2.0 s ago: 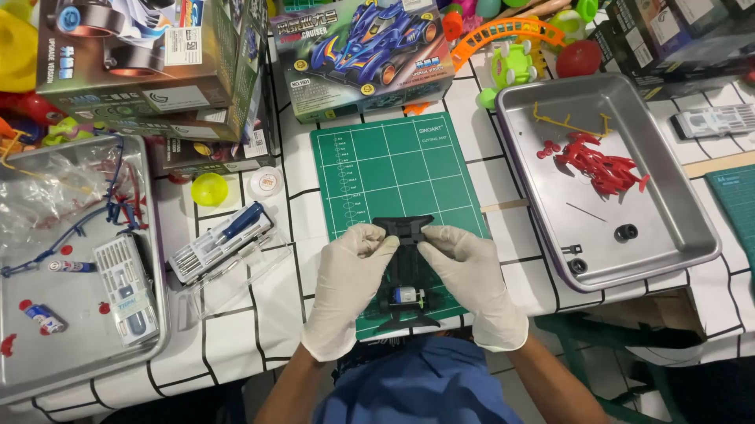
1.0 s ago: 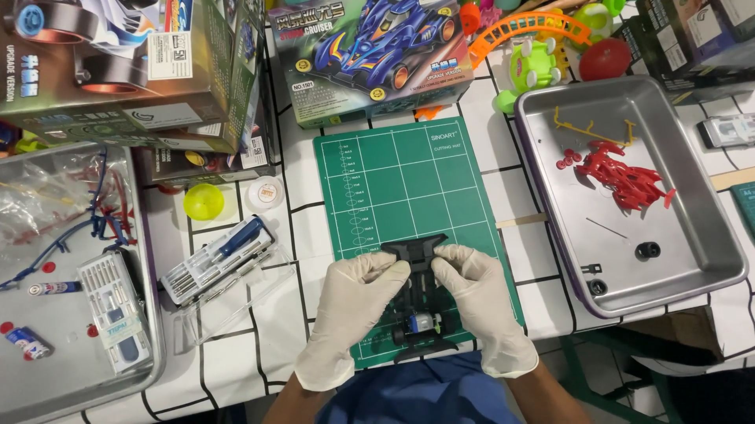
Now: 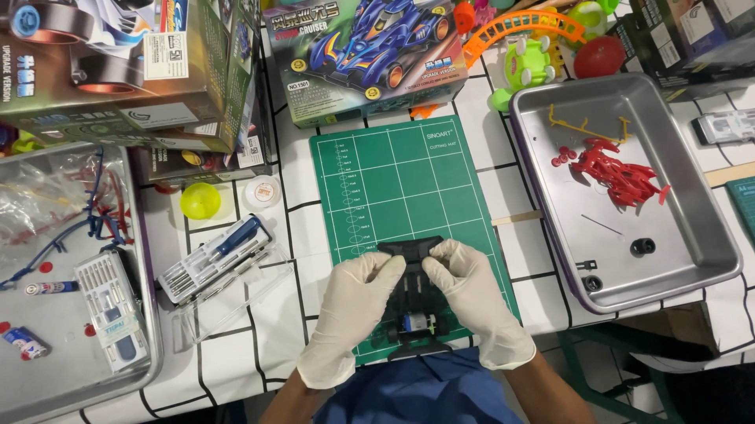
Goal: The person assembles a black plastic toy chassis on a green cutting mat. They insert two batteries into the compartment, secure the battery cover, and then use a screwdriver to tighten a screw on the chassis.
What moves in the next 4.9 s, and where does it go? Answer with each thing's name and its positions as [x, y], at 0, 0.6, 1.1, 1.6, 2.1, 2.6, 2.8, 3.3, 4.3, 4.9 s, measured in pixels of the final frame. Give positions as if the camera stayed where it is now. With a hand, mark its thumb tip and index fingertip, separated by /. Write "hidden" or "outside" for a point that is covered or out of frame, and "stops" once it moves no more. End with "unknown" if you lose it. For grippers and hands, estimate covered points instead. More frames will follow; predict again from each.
left hand: [399, 259]/[397, 281] [403, 267]/[395, 301] [395, 270]/[414, 276] [398, 280]/[405, 289] [404, 301]/[407, 297] [395, 265]/[378, 292] [395, 262]/[389, 285] [400, 260]/[405, 255] [405, 264]/[399, 250] [404, 265]/[399, 250]
right hand: [426, 261]/[431, 262] [431, 266]/[425, 269] [430, 260]/[437, 262] [428, 284]/[431, 277] [434, 299]/[431, 286] [418, 264]/[419, 265] [418, 267]/[418, 264] [418, 252]/[415, 256] [416, 260]/[413, 243] [416, 262]/[412, 244]

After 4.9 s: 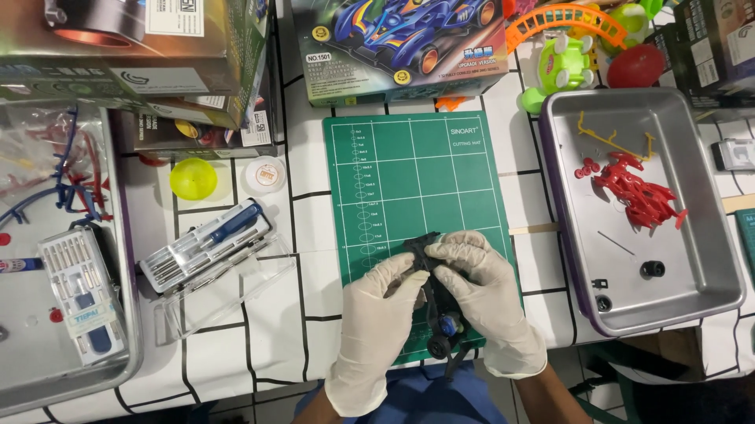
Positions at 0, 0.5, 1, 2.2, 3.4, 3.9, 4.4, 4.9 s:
left hand: [424, 275]/[416, 255] [426, 278]/[416, 257] [424, 280]/[416, 262] [438, 296]/[435, 271] [423, 290]/[420, 274] [424, 291]/[420, 273] [428, 284]/[420, 271] [431, 296]/[424, 275]
right hand: [436, 271]/[432, 251] [437, 270]/[434, 255] [440, 271]/[436, 258] [448, 289]/[460, 282] [459, 286]/[461, 275] [458, 275]/[470, 269] [454, 273]/[464, 259] [465, 285]/[470, 267]

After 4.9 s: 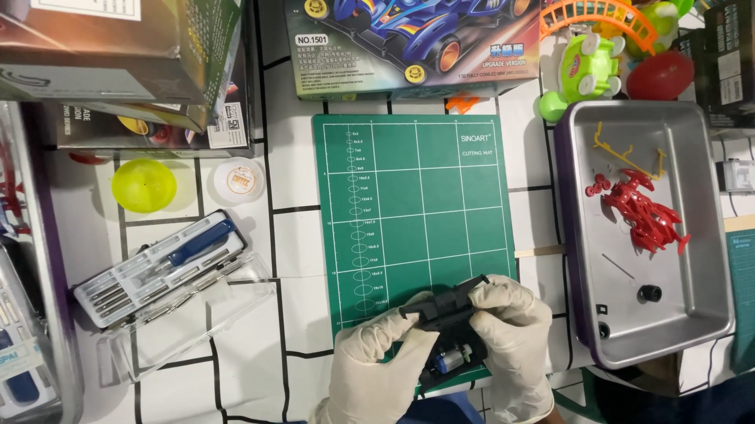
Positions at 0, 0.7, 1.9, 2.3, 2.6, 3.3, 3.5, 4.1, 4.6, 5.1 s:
black toy car chassis: [449, 334] [445, 336] [460, 367] [460, 373] [458, 368] [438, 332] [440, 336] [437, 338] [439, 343] [434, 332]
left hand: [435, 332]/[428, 308] [427, 319]/[424, 310] [436, 311]/[420, 375] [443, 326]/[428, 349] [457, 328]/[437, 368] [406, 291]/[417, 304] [404, 286]/[412, 292] [409, 287]/[412, 291] [414, 292]/[418, 301] [402, 282]/[407, 289]
right hand: [474, 323]/[479, 301] [464, 307]/[464, 304] [476, 297]/[472, 324] [454, 315]/[476, 348] [462, 297]/[475, 325] [481, 308]/[470, 292] [471, 331]/[473, 329] [463, 334]/[469, 337] [465, 329]/[461, 334] [465, 318]/[465, 317]

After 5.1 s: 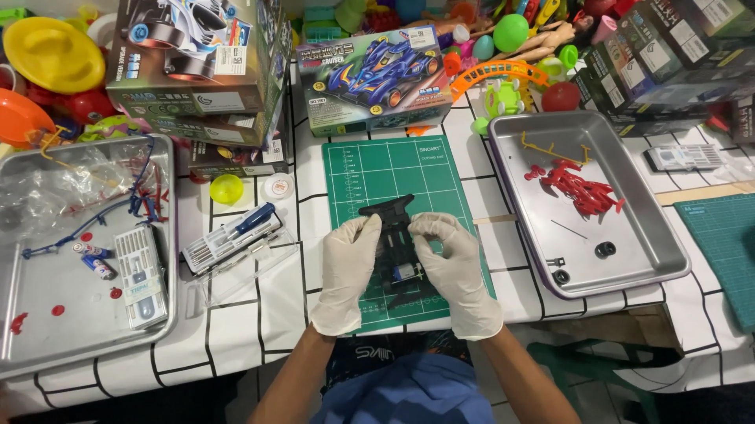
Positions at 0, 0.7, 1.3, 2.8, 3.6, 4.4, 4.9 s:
left hand: [376, 224]/[381, 232] [373, 222]/[375, 228] [383, 237]/[383, 226] [366, 296]/[340, 236] [336, 301]/[328, 280] [269, 298]/[259, 288] [78, 284]/[47, 279]
right hand: [415, 235]/[410, 226] [412, 237]/[407, 227] [407, 237]/[400, 223] [615, 250]/[602, 229] [558, 263]/[556, 252] [570, 251]/[563, 252] unknown

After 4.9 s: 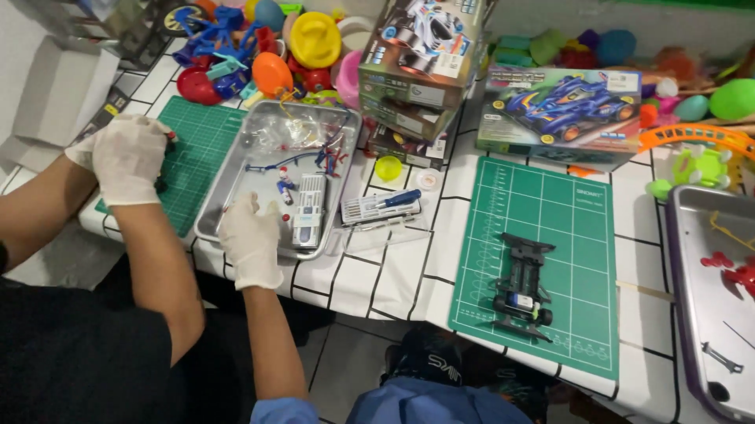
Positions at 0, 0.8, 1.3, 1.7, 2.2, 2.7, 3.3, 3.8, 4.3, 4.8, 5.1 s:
black toy car chassis: [523, 286] [523, 286] [523, 286] [529, 291] [530, 295] stops
blue and white battery: [287, 184] [515, 370] [565, 379] [602, 318] [540, 293] [546, 281] [543, 285] [573, 287] [584, 284] [604, 285] [573, 278]
left hand: [274, 203]/[259, 192] [523, 366]/[513, 365] [579, 393]/[551, 355] [545, 357]/[528, 247] [551, 360]/[533, 251] [550, 360]/[532, 255] [555, 353]/[530, 257] [552, 352]/[533, 258] [551, 358]/[532, 258] [550, 361]/[532, 259] [553, 368]/[527, 258]

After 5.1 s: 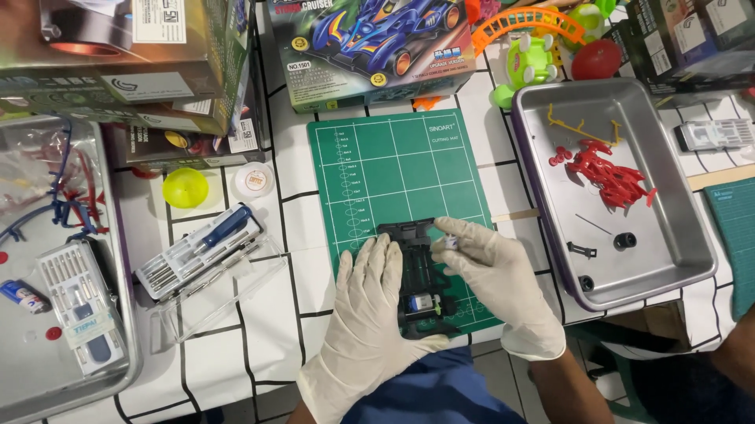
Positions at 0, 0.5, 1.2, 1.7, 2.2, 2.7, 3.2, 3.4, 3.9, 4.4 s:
blue and white battery: [447, 244] [425, 276] [421, 277] [421, 274] [426, 271] stops
left hand: [458, 348]/[395, 244] [457, 344]/[391, 257] [453, 339]/[400, 270] [454, 338]/[400, 272] [453, 339]/[400, 269] [450, 341]/[405, 274] [449, 340]/[413, 285] [447, 340]/[412, 291] [441, 340]/[419, 291] [445, 333]/[420, 290]
right hand: [444, 255]/[440, 222] [421, 258]/[423, 255] [419, 278]/[415, 256] [424, 273]/[424, 259] [423, 279]/[429, 281] [428, 290]/[423, 273] [429, 286]/[426, 274] stops

